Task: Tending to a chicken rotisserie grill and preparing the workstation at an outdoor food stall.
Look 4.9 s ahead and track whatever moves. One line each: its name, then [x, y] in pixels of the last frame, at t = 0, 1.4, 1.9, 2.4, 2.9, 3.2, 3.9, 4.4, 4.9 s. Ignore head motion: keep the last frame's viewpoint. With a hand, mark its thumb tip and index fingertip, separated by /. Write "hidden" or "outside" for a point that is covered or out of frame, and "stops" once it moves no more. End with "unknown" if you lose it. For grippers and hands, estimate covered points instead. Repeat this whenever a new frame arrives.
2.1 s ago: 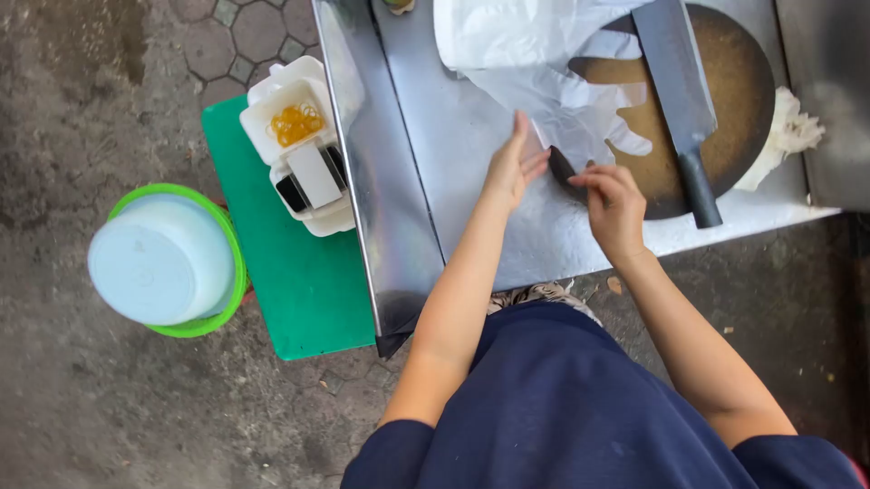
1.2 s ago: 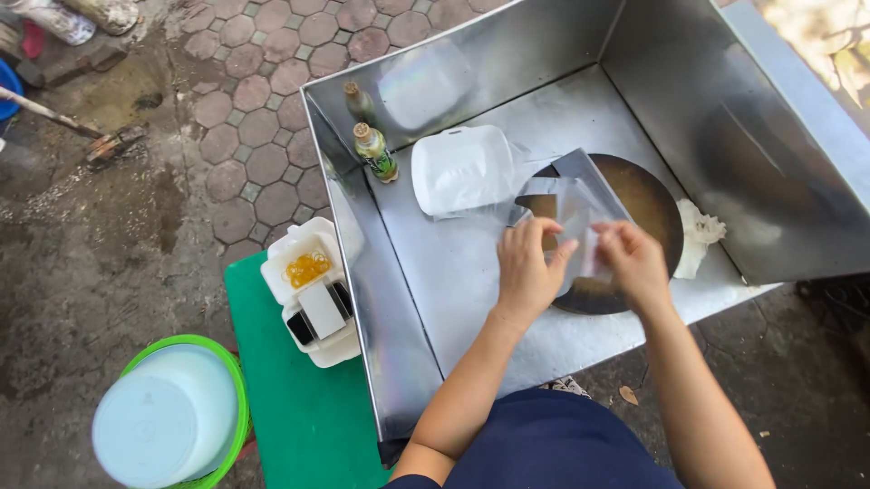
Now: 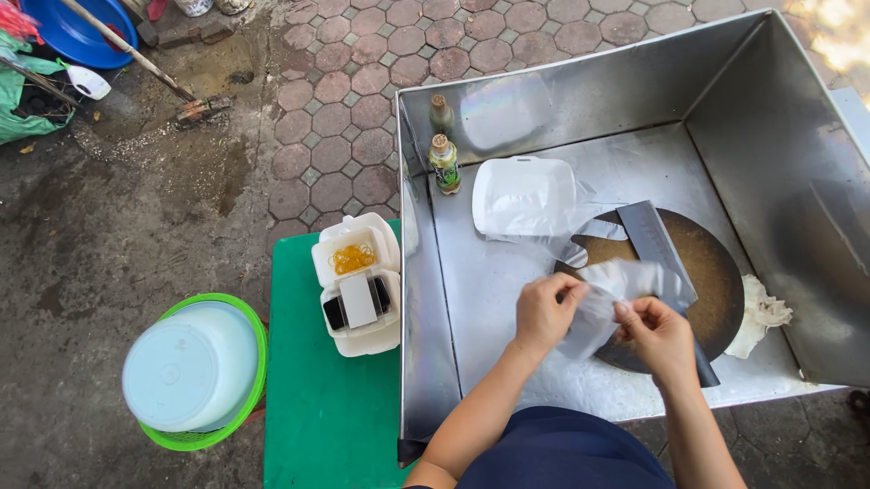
clear plastic glove: [612, 299] [628, 252] [567, 231] [539, 231] [494, 245] [488, 278] [533, 274] [516, 295] [530, 333]
clear plastic glove: [551, 217] [551, 217] [551, 217] [551, 217] [551, 217] [551, 217] [579, 193] [631, 281] [630, 279]
left hand: [587, 290]/[580, 291] [564, 255]/[599, 240] [501, 230]/[562, 193] [491, 195]/[530, 169] [460, 211]/[491, 182] [477, 237]/[466, 227] [589, 236]/[588, 197] [570, 275]/[575, 278] [600, 277]/[582, 269]
right hand: [617, 311]/[617, 316] [576, 314]/[583, 313] [551, 323]/[560, 322] [534, 339]/[539, 334] [525, 349]/[529, 345] [523, 344]/[527, 341] [659, 261]/[687, 227] [646, 268]/[629, 252] [643, 298]/[651, 310]

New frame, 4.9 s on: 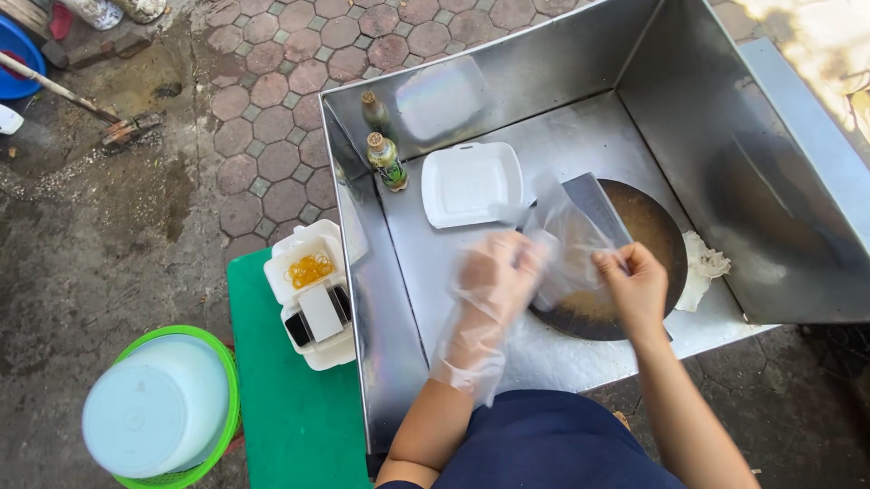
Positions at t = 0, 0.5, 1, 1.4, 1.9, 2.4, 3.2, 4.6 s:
clear plastic glove: [483, 312] [502, 325] [508, 330] [517, 330] [509, 352] [512, 348] hidden hidden
clear plastic glove: [568, 244] [566, 285] [573, 278] [573, 277] [546, 247] [594, 200] [544, 220] [597, 297]
left hand: [541, 246]/[525, 240] [547, 271]/[540, 273] [560, 279]/[547, 282] [557, 273]/[551, 275] [570, 273]/[573, 242] [540, 259]/[538, 214] [471, 218]/[526, 178] [611, 284]/[645, 247]
right hand: [592, 259]/[602, 270] [579, 285]/[576, 289] [568, 300]/[565, 293] [587, 278]/[604, 253] [579, 239]/[587, 237] [559, 280]/[567, 277] [506, 329]/[512, 320] [699, 213]/[693, 230]

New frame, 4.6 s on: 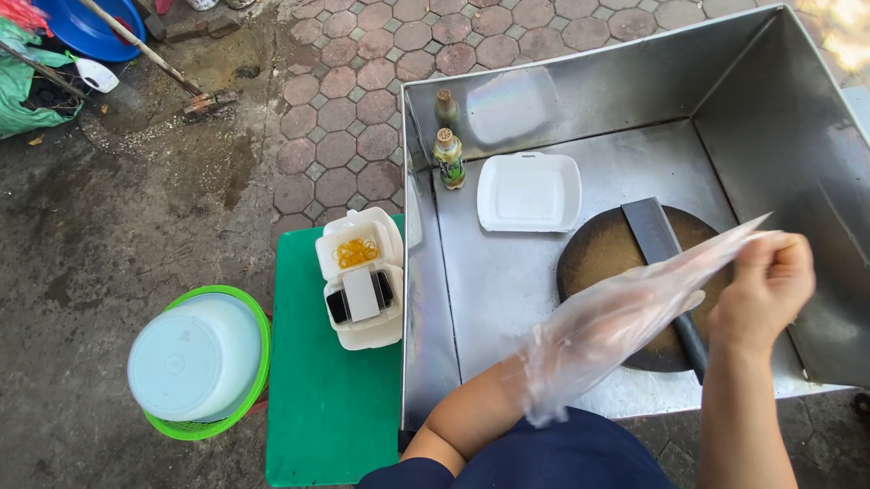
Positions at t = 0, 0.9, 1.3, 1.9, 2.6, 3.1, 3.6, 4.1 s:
clear plastic glove: [639, 306] [672, 271] [625, 193] [596, 188] [590, 196] [604, 207] [658, 237] [673, 288]
left hand: [664, 285]/[701, 257] [644, 281]/[653, 262] [644, 227]/[647, 173] [636, 232]/[626, 162] [674, 179]/[651, 128] [626, 212]/[616, 165] [589, 199]/[683, 157] [606, 258]/[691, 275]
right hand: [758, 240]/[749, 256] [759, 202]/[760, 214] [611, 270]/[631, 233] [600, 234]/[619, 218] [570, 266]/[579, 263] [576, 292]/[580, 277] [728, 225]/[770, 194] [716, 231]/[710, 234]

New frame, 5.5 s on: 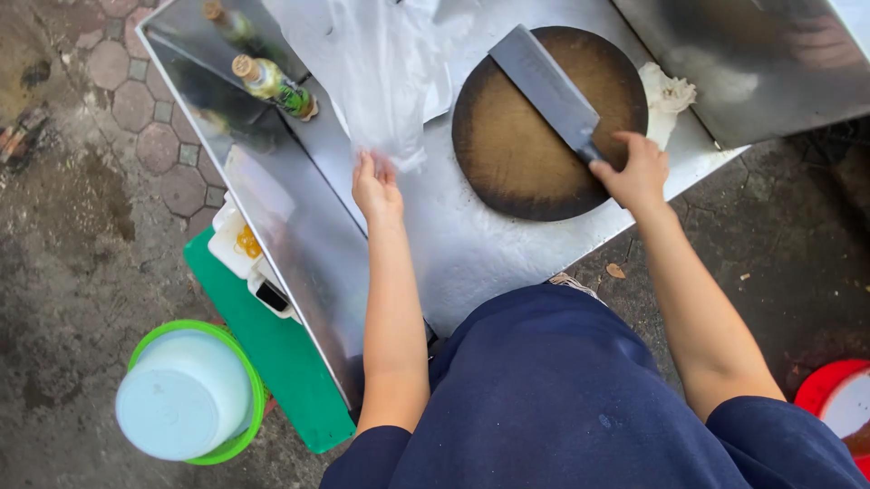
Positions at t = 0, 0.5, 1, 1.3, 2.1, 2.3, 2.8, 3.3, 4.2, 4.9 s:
steel cleaver with black handle: [551, 98] [537, 113] [487, 153] [478, 156] [489, 154] [466, 169] [489, 146] [532, 154] [545, 159] [548, 153]
clear plastic glove: [374, 75] [398, 94] stops
left hand: [361, 154]/[355, 148] [437, 176]/[417, 160] [412, 134]/[494, 109] [398, 146]/[490, 109] [423, 151]/[484, 103] [413, 158]/[473, 106] [416, 156]/[455, 113] [508, 175]/[494, 144] [513, 202]/[502, 147] [550, 220]/[534, 157]
right hand: [598, 166]/[618, 136] [562, 218]/[572, 200] [559, 270]/[557, 236] [571, 265]/[566, 234] [541, 246]/[554, 228] [536, 248]/[547, 228] [541, 245]/[561, 222] [561, 247]/[543, 260] [563, 218]/[540, 219] [581, 234]/[552, 232]

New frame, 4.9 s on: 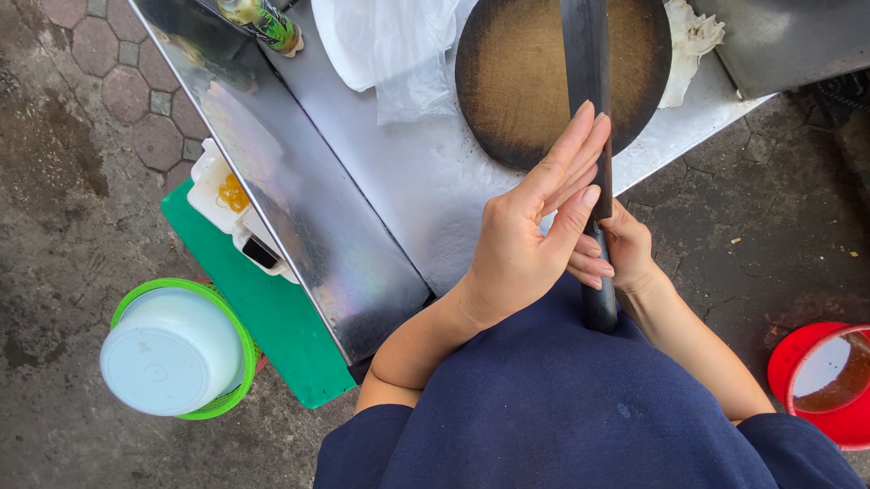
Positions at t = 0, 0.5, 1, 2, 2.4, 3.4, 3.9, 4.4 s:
steel cleaver with black handle: [590, 115] [598, 113] [609, 98] [611, 118] [608, 123] [629, 118] [582, 86] [589, 80]
left hand: [593, 192]/[582, 118] [577, 181]/[563, 116] [548, 137]/[543, 123] [635, 195]/[577, 68] [642, 198]/[573, 68] [576, 154]/[583, 124] [535, 173]/[537, 173] [572, 223]/[574, 222]
right hand: [612, 208]/[578, 205] [602, 187]/[578, 184] [587, 192]/[605, 187] [622, 194]/[601, 226] [606, 202]/[601, 228] [603, 195]/[605, 181] [564, 141]/[568, 149] [573, 149]/[559, 151]

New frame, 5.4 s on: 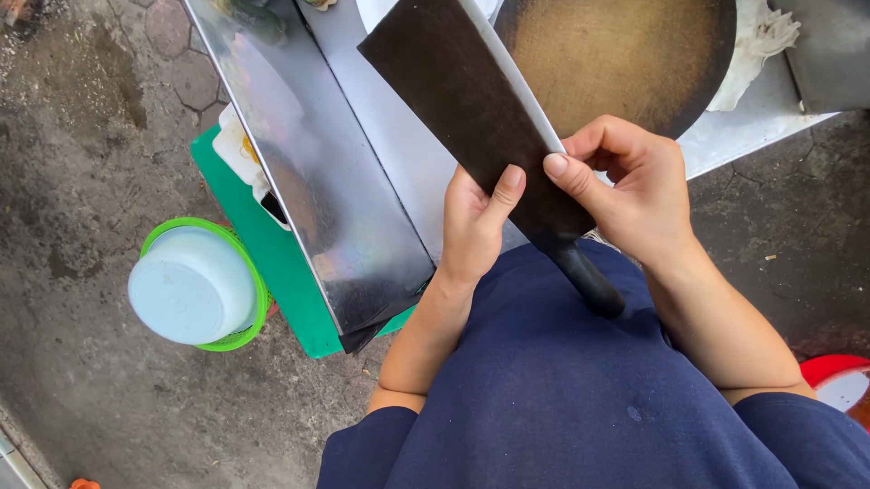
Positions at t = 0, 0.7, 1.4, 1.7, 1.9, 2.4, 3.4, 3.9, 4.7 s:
steel cleaver with black handle: [483, 129] [509, 120] [547, 74] [547, 90] [541, 65] stops
left hand: [515, 169]/[519, 144] [536, 165]/[538, 142] [540, 91]/[533, 79] [534, 120]/[522, 92] [526, 151]/[521, 124] [737, 199]/[779, 206] [851, 68]/outside outside outside
right hand: [552, 162]/[560, 162] [600, 145]/[598, 150] [721, 113]/[737, 74] [686, 123]/[695, 75] [689, 138]/[707, 89] [678, 256]/[700, 218] outside unknown

